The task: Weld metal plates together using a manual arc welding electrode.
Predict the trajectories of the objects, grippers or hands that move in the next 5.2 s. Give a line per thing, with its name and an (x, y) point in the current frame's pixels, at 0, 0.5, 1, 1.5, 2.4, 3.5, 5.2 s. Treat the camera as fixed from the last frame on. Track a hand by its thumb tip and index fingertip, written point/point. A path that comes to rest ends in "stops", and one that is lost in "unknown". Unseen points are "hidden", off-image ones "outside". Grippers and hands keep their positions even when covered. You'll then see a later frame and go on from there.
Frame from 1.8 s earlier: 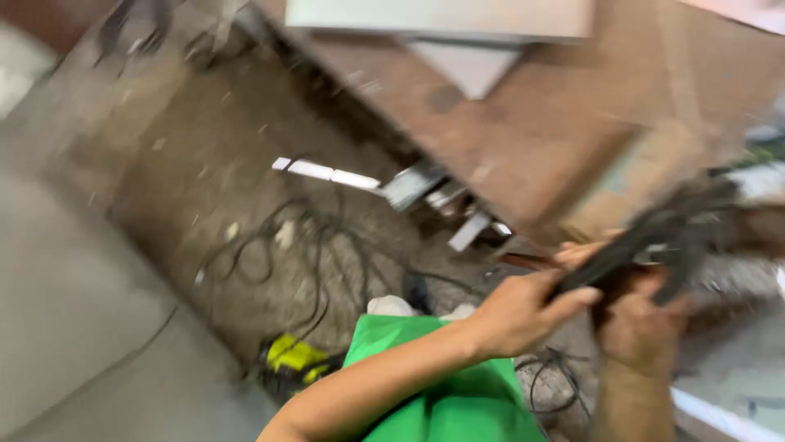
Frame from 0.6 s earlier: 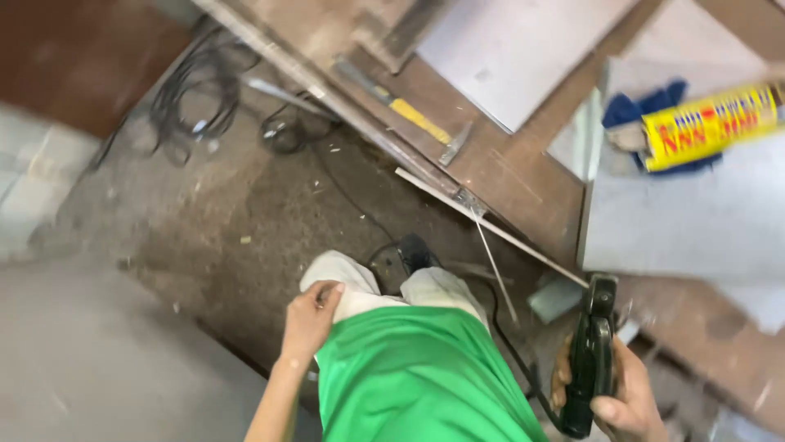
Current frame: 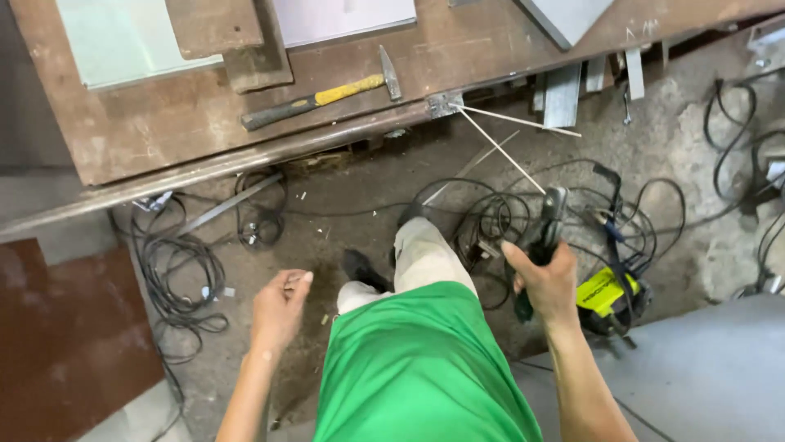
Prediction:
black electrode holder with welding rod: (543, 243) (512, 229) (519, 233) (538, 235) (483, 206) (470, 185) hidden
hammer with yellow and black handle: (334, 95) (334, 95) (334, 95) (334, 95) (377, 6) (387, 29) outside
left hand: (309, 278)/(304, 275) (323, 291)/(317, 288) (338, 271)/(331, 267) (364, 170)/(353, 160) (394, 4)/outside (400, 27)/(379, 27) outside
right hand: (506, 248)/(522, 257) (476, 233)/(497, 243) (479, 242)/(503, 248) (497, 247)/(524, 246) (432, 209)/(468, 216) (420, 180)/(467, 189) unknown

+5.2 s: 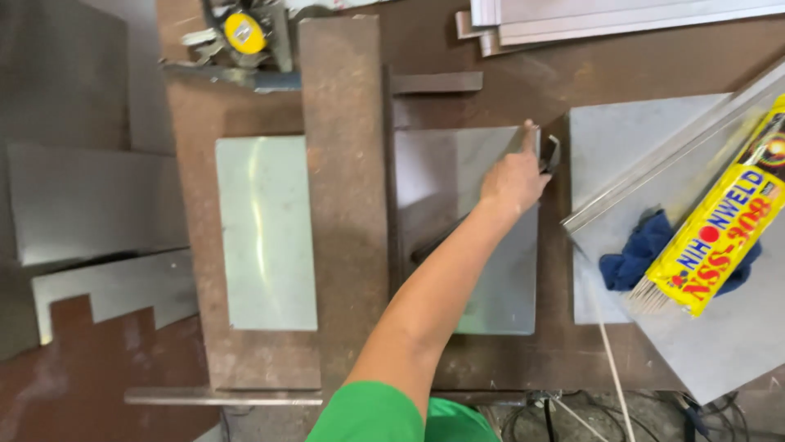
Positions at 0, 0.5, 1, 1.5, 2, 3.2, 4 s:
hammer with yellow and black handle: (540, 166) (532, 278) (507, 307) stops
left hand: (546, 175)/(520, 117) (540, 287)/(522, 274) (509, 318)/(495, 298) (504, 314)/(493, 291) (504, 316)/(493, 294) stops

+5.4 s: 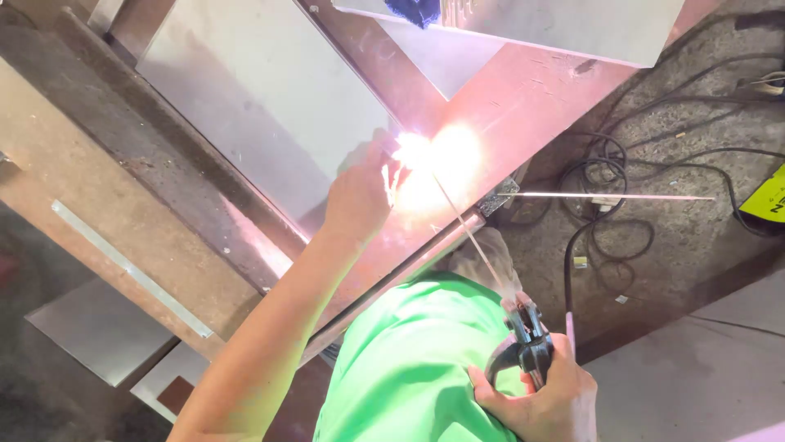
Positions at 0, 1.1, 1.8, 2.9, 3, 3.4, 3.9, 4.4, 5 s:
black electrode holder with welding rod: (531, 346) (532, 343) (537, 346) (552, 347) (551, 348) (547, 352) (546, 353) (616, 268) (777, 209)
hammer with yellow and black handle: (385, 155) (386, 156) (388, 157) (388, 152) (387, 153) (390, 147) (386, 147) (372, 130) outside
left hand: (397, 166)/(386, 153) (399, 167)/(379, 148) (398, 167)/(379, 159) (397, 162)/(375, 158) (396, 162)/(373, 158) (402, 156)/(381, 154) (395, 151)/(378, 148) (387, 125)/(372, 124) outside
right hand: (473, 369)/(526, 349) (472, 365)/(525, 333) (481, 368)/(532, 347) (490, 370)/(546, 362) (490, 371)/(544, 363) (487, 374)/(541, 366) (483, 374)/(542, 364) (529, 314)/(592, 282) (651, 234)/(716, 213)

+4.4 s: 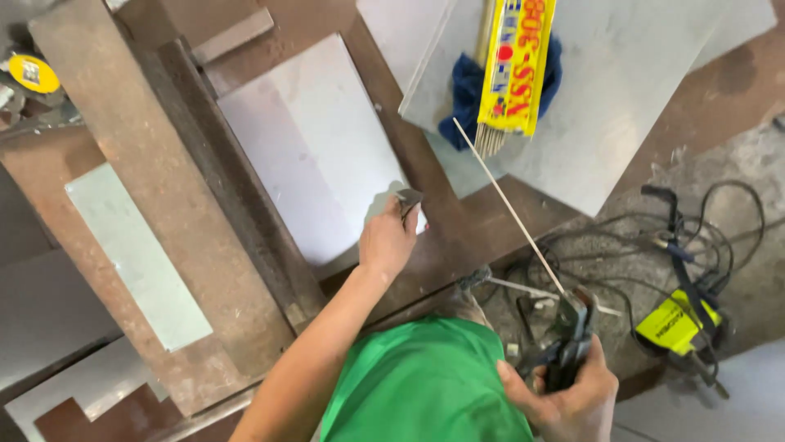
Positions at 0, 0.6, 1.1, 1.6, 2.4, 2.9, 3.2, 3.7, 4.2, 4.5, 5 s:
black electrode holder with welding rod: (569, 344) (661, 323) (662, 343) (654, 366) (584, 304) (586, 149) (517, 125) (492, 143) (482, 129) (488, 141) (492, 140)
hammer with yellow and black handle: (405, 205) (479, 74) (507, 64) (518, 99) (367, 206) (308, 78) (312, 69) (320, 64) stops
dark blue cloth: (469, 92) (469, 92) (505, 125) (546, 138) (427, 206) (410, 206) stops
left hand: (419, 205)/(405, 200) (504, 61)/(489, 67) (512, 92)/(512, 74) (553, 125)/(547, 113) (392, 193)/(380, 189) (319, 62)/(313, 79) (325, 62)/(318, 77) stops
right hand: (507, 367)/(552, 351) (592, 325)/(629, 319) (590, 338)/(625, 333) (588, 360)/(624, 359) (527, 332)/(563, 306) (567, 189)/(562, 151) (523, 162)/(546, 94) (497, 169)/(509, 119) (483, 152)/(497, 106) (491, 159)/(503, 117) (496, 161)/(508, 118)

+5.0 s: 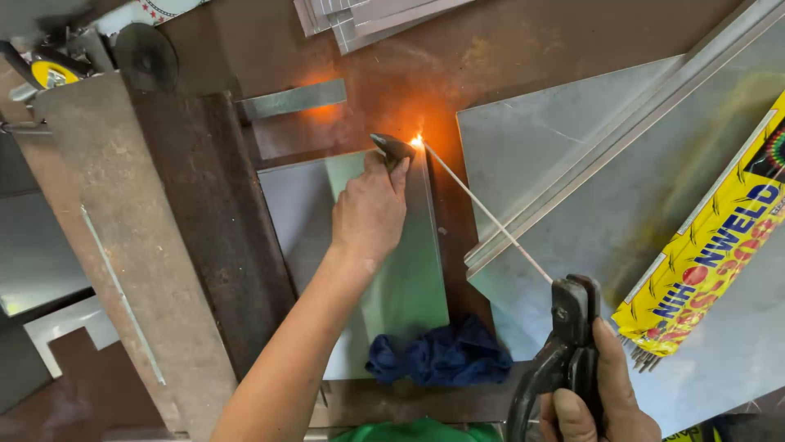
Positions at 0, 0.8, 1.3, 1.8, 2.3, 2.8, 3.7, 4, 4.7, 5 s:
black electrode holder with welding rod: (572, 356) (569, 355) (590, 387) outside outside outside outside outside outside outside
hammer with yellow and black handle: (392, 157) (392, 157) (391, 154) (390, 159) (403, 261) (415, 267) stops
left hand: (404, 161)/(379, 164) (403, 165)/(380, 169) (404, 163)/(382, 165) (404, 167)/(385, 169) (417, 267)/(397, 265) (425, 281)/(403, 271) (421, 274)/(398, 269) stops
right hand: (568, 397)/(604, 332) (562, 399)/(599, 331) (581, 433)/(625, 370) outside outside outside outside outside outside outside

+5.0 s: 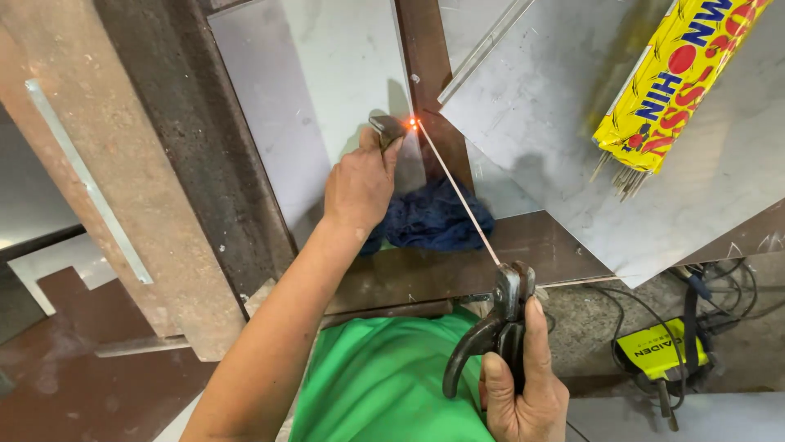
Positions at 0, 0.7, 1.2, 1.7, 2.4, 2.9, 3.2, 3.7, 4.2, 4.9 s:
black electrode holder with welding rod: (508, 327) (505, 390) outside outside outside outside outside outside outside outside
hammer with yellow and black handle: (385, 133) (391, 127) (378, 117) (203, 412) (346, 301) (365, 200) (307, 169) (76, 436) (183, 261) (198, 250)
dark blue cloth: (432, 221) (432, 221) (432, 221) (432, 221) (432, 221) (427, 212) (357, 159) hidden hidden hidden
left hand: (397, 141)/(374, 144) (402, 137)/(379, 138) (392, 120)/(376, 117) (108, 385)/(150, 381) (363, 308)/(353, 287) (390, 157)/(377, 144) (362, 109)/(352, 109) (64, 403)/(91, 395) (190, 268)/(186, 264) (200, 262)/(191, 252)
right hand: (489, 360)/(539, 306) (482, 422)/(542, 379) outside outside outside outside outside outside outside outside

